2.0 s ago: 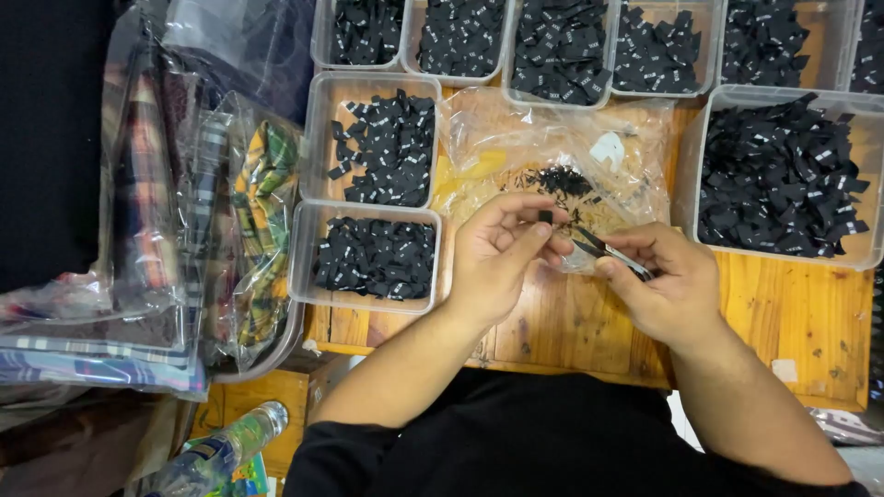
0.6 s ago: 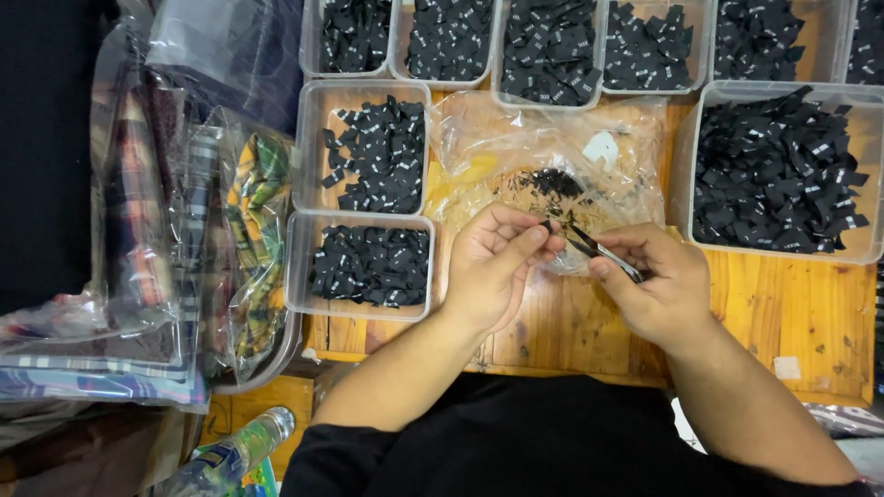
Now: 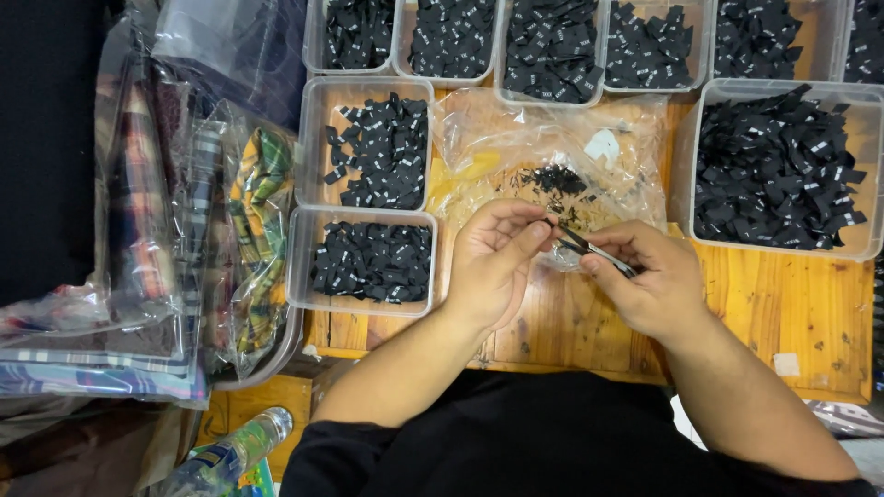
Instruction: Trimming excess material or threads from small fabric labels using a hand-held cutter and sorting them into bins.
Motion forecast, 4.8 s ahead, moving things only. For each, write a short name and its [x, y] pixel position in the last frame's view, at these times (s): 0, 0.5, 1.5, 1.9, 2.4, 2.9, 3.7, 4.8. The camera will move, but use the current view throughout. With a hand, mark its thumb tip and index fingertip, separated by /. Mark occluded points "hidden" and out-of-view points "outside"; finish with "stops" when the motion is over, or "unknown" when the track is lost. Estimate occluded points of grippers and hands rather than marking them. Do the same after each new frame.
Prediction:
small black fabric label: [548, 224] [552, 222] [557, 228] [557, 231] [559, 233] stops
left hand: [542, 227]/[536, 209] [549, 226]/[541, 209] [552, 232]/[550, 222] [552, 237]/[550, 225] stops

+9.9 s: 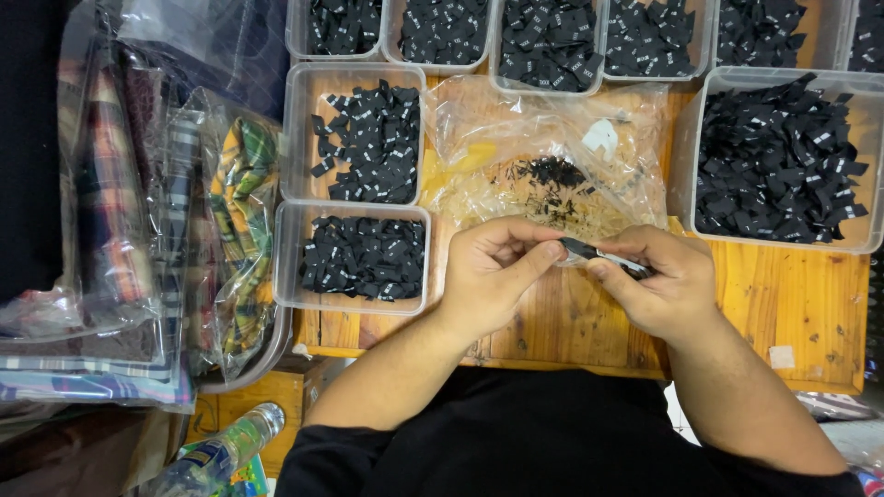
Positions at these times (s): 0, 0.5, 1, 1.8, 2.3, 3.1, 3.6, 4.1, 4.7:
hand-held thread snips: [602, 255] [603, 256] [602, 256] [611, 240] [613, 240] [601, 239] [583, 235] [595, 237] [748, 198]
small black fabric label: [562, 242] [563, 242] [562, 242] [551, 220] [541, 236] hidden hidden hidden hidden
left hand: [562, 247]/[562, 231] [561, 249]/[562, 232] [560, 250]/[561, 233] [531, 227]/[549, 209] [535, 242]/[543, 227] [374, 191]/[388, 169] [552, 274]/[585, 234] [551, 241]/[556, 213] [561, 249]/[569, 227]
right hand: [593, 256]/[599, 246] [588, 258]/[595, 247] [586, 257]/[594, 246] [607, 241]/[611, 229] [604, 247]/[614, 229] [593, 247]/[604, 229] [573, 232]/[591, 221] [577, 247]/[597, 222] [745, 213]/[734, 193]

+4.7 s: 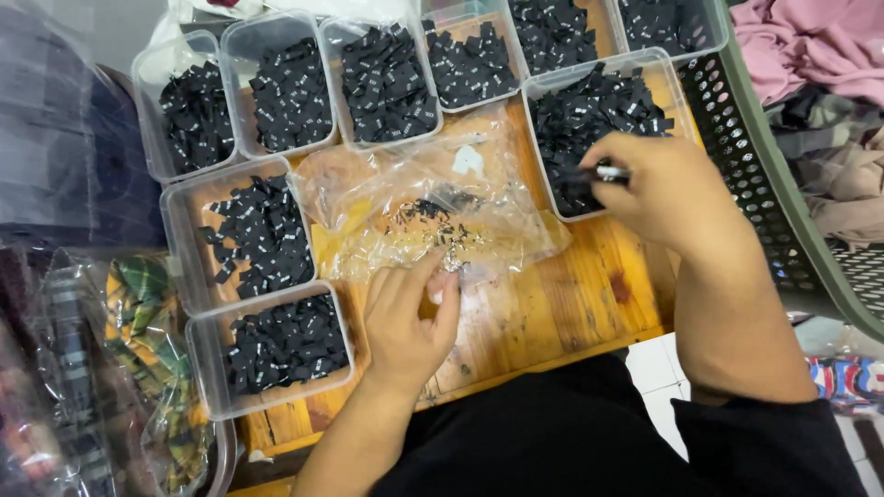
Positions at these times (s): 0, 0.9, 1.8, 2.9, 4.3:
hand-held thread snips: [597, 174] [575, 166] [484, 250] [477, 254] [472, 268]
small black fabric label: hidden hidden [458, 272] [422, 262] [420, 265]
left hand: [450, 273]/[446, 253] [445, 279]/[439, 255] [447, 279]/[443, 258] [420, 269]/[417, 253] [414, 270]/[418, 263]
right hand: [599, 187]/[585, 174] [579, 184]/[568, 169] [459, 259]/[461, 270] [471, 256]/[459, 250] [464, 274]/[461, 253]

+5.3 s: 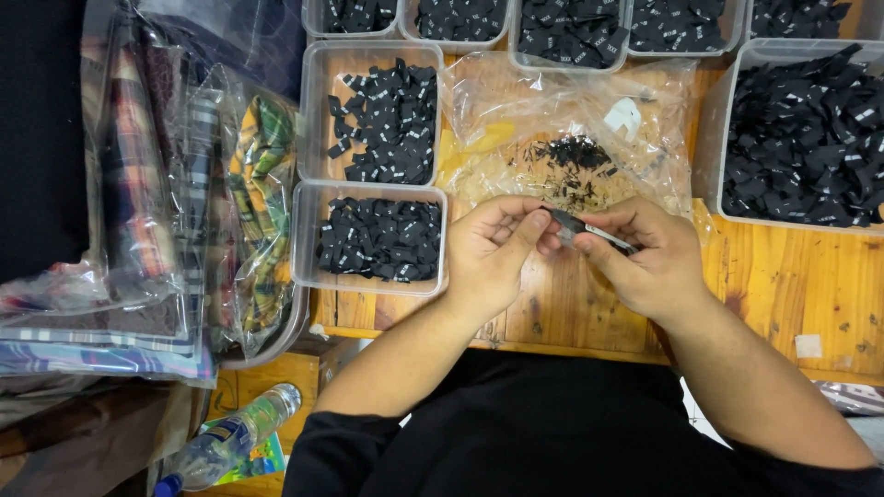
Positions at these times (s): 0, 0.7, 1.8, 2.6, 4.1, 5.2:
small black fabric label: [547, 208] [550, 209] [551, 213] [550, 213] [558, 225] [558, 223]

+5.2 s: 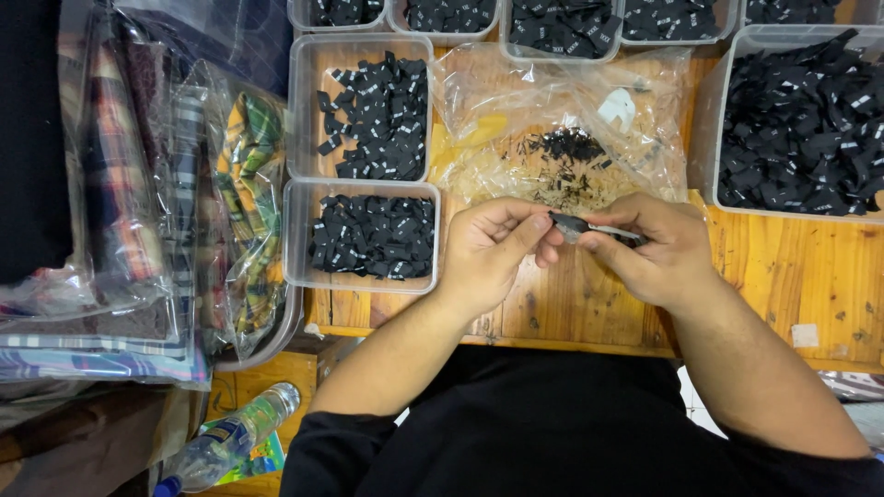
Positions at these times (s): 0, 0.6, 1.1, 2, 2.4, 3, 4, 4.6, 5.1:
hand-held thread snips: [598, 229] [594, 227] [597, 227] [595, 230] [600, 220] [613, 212] [599, 222] stops
left hand: [544, 217]/[553, 212] [536, 215]/[539, 200] [544, 223]/[545, 207] [547, 225]/[548, 212] [544, 219]/[550, 203] [522, 211]/[547, 185] [552, 230]/[566, 200] [538, 211]/[545, 200] [540, 215]/[533, 196]
right hand: [582, 229]/[588, 214] [584, 229]/[589, 212] [583, 228]/[588, 211] [579, 229]/[585, 215] [590, 225]/[594, 206] [609, 211]/[606, 185] [583, 222]/[580, 178] [579, 224]/[579, 193] [565, 224]/[564, 201]

